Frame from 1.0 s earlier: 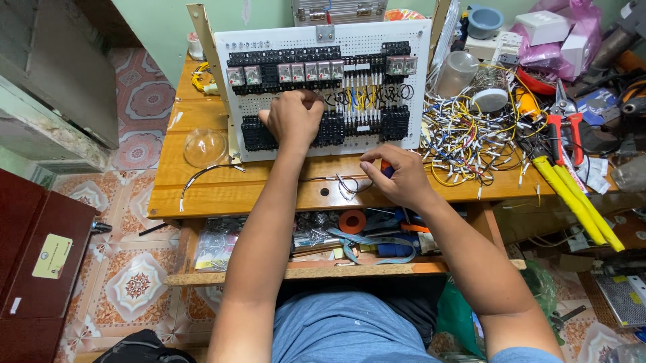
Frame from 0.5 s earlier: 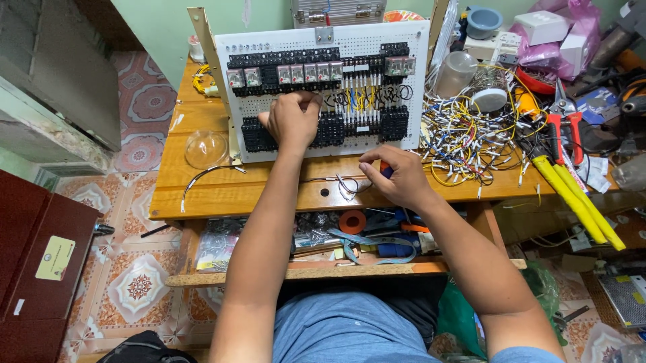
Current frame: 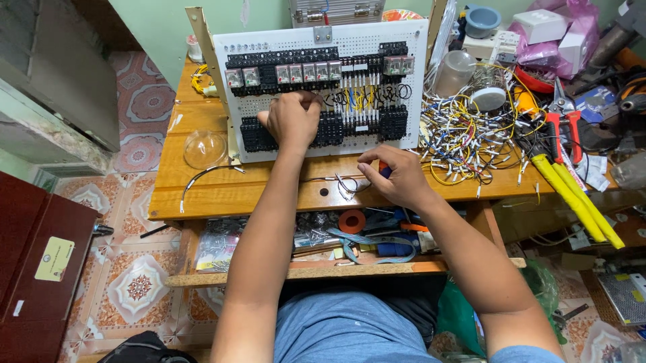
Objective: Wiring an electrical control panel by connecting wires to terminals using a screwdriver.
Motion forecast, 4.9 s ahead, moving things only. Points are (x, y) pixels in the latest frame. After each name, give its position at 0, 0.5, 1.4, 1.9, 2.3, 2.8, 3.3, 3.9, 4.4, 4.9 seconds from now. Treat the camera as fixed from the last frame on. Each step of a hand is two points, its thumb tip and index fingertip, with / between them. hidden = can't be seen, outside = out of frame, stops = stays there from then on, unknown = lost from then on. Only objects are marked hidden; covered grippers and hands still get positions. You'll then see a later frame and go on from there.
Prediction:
blue and orange screwdriver: (385, 169) (385, 169) (384, 170) (384, 171) (384, 172) (397, 151) (343, 96) hidden hidden hidden
right hand: (362, 163)/(359, 161) (362, 164)/(359, 161) (361, 165)/(358, 162) (361, 165)/(358, 162) (365, 179)/(360, 162) (379, 158)/(380, 147) (338, 102)/(344, 101) (333, 101)/(331, 110) (328, 107)/(317, 100) (315, 111)/(320, 88)

